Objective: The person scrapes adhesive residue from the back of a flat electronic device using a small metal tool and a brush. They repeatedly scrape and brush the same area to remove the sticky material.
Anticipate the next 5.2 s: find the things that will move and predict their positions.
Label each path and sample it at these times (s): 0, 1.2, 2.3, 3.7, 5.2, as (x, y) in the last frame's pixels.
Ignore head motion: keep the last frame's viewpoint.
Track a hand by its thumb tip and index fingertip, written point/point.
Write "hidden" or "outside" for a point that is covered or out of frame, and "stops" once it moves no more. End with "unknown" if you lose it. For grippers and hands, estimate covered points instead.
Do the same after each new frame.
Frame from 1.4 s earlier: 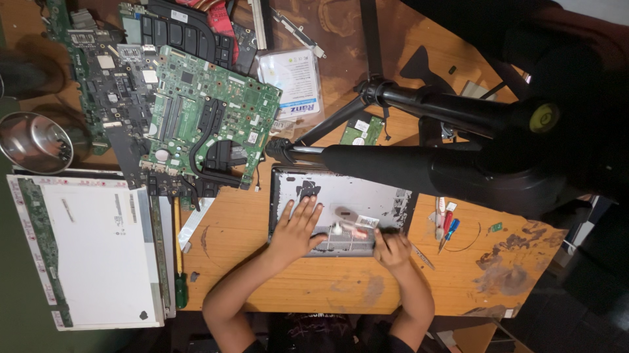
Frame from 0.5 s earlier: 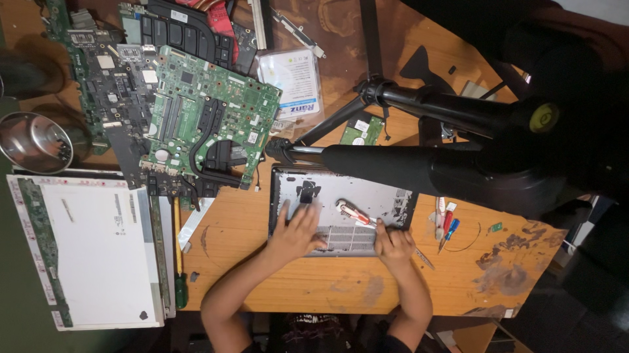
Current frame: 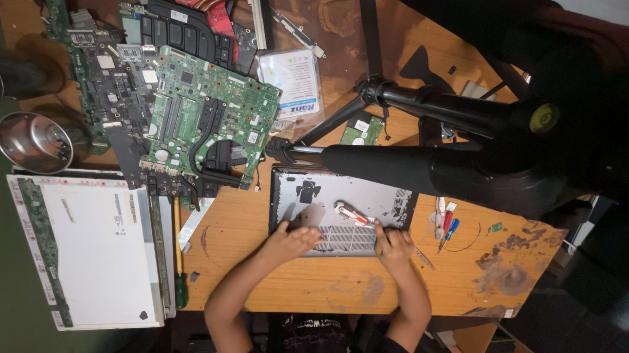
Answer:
screwdriver with stars-and-stripes handle: (367, 222) (370, 222) (370, 223) (384, 240) (373, 219)
left hand: (325, 246)/(322, 226) (316, 250)/(309, 206) (313, 239)/(297, 236) (319, 242)/(318, 208) (320, 240)/(321, 209)
right hand: (382, 233)/(376, 225) (381, 236)/(380, 226) (385, 230)/(381, 222) (390, 239)/(389, 232) (386, 231)/(384, 225)

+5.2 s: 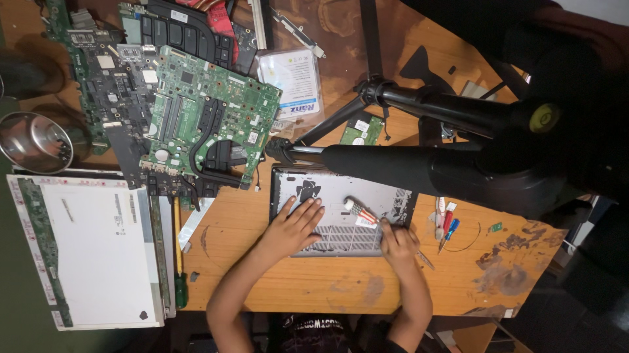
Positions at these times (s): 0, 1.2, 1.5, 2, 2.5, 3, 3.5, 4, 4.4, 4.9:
screwdriver with stars-and-stripes handle: (374, 220) (372, 267) (372, 260) (381, 258) (385, 271) (386, 266) (364, 266) (367, 267) (375, 265) (375, 269)
left hand: (320, 240)/(321, 209) (346, 230)/(346, 228) (345, 224)/(350, 228) (353, 229)/(352, 229) (349, 230)/(348, 227) (345, 231)/(342, 225) (342, 227)/(350, 227) stops
right hand: (386, 231)/(384, 225) (348, 245)/(352, 243) (356, 252)/(354, 247) (357, 239)/(355, 237) (354, 251)/(354, 246) (347, 240)/(346, 234) (369, 238)/(400, 219) (361, 240)/(383, 215) (376, 215)/(402, 196) (364, 236)/(380, 207)

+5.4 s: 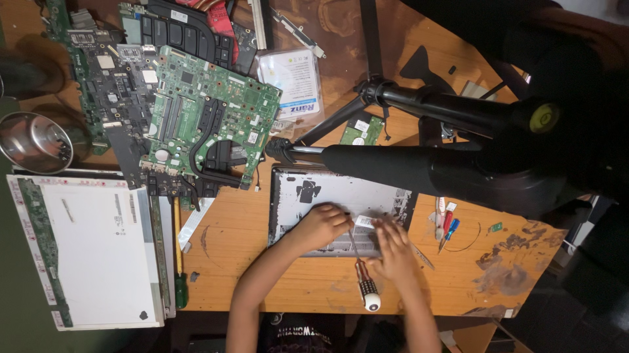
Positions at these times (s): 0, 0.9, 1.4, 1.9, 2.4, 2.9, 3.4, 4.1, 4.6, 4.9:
screwdriver with stars-and-stripes handle: (360, 268) (376, 264) (368, 270) (365, 271) (361, 273) (362, 273) (379, 264) stops
right hand: (365, 253)/(377, 221) (350, 241)/(352, 243) (350, 236)/(346, 237) (351, 239)/(348, 245) (344, 247)/(344, 243) (345, 245)/(342, 242) (347, 241)/(349, 238) (350, 241)/(355, 248) stops

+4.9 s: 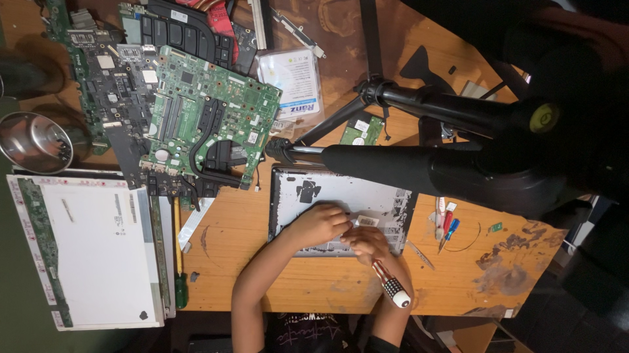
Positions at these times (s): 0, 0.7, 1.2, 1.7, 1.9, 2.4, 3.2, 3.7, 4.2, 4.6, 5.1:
screwdriver with stars-and-stripes handle: (378, 267) (379, 267) (382, 262) (379, 265) (379, 265) (375, 278) (381, 277) (429, 314) (432, 315) (433, 317) (444, 327)
left hand: (340, 230)/(345, 227) (340, 229)/(344, 227) (349, 228)/(349, 228) (347, 227)/(350, 224) (351, 230)/(352, 230) (347, 228)/(353, 225) (348, 233)/(358, 224) (338, 228)/(341, 223) (332, 238)/(337, 226) (342, 231)/(346, 227) (345, 225)/(351, 221)
right hand: (351, 239)/(353, 245) (349, 238)/(355, 245) (353, 247)/(348, 244) (356, 261)/(348, 250) (354, 257)/(348, 247) (344, 257)/(340, 248) (356, 262)/(346, 251) (422, 308)/(399, 298) (432, 314)/(409, 304) (434, 314)/(411, 303) (449, 329)/(426, 320)

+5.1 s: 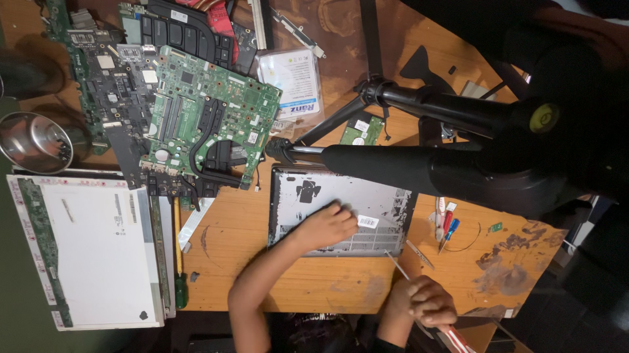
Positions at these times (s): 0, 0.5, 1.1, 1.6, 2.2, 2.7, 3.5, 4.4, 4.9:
screwdriver with stars-and-stripes handle: (444, 327) (451, 308) (441, 300) (435, 300) (432, 297) (424, 271) (468, 235) (418, 326) (351, 282)
left hand: (345, 225)/(351, 221) (341, 227)/(348, 230) (326, 229)/(332, 222) (321, 230)/(329, 225) (314, 232)/(322, 226) (350, 230)/(346, 223) (345, 214)/(357, 196) (385, 282)/(389, 278) (354, 240)/(354, 240)
right hand: (449, 329)/(426, 319) (438, 299)/(426, 297) (432, 291)/(415, 283) (430, 294)/(410, 279) (424, 290)/(402, 278) (420, 258)/(417, 253) (462, 242)/(463, 237) (402, 283)/(401, 276) (429, 240)/(431, 234)

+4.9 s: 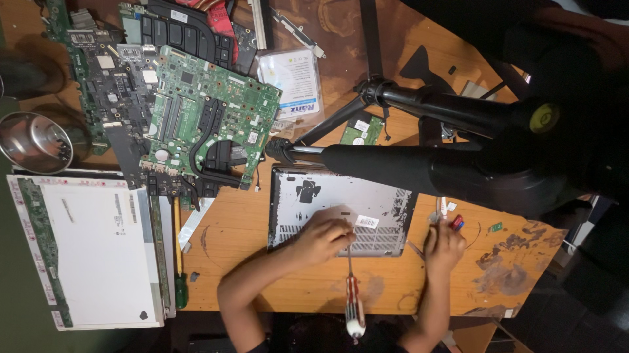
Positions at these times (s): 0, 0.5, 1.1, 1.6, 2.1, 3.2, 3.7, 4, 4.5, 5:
screwdriver with stars-and-stripes handle: (351, 282) (311, 266) (345, 263) (344, 265) (342, 272) (346, 268) stops
thin metal scraping tool: (441, 213) (449, 220) (417, 248) (412, 249) (413, 250) (392, 234) (386, 235) stops
left hand: (354, 240)/(355, 240) (342, 233)/(341, 236) (349, 232)/(348, 229) stops
right hand: (429, 240)/(431, 235) (443, 232)/(448, 227) (405, 244)/(404, 242) (399, 245)/(400, 241) (401, 242)/(402, 241) (377, 228)/(376, 230) (371, 232)/(370, 234) stops

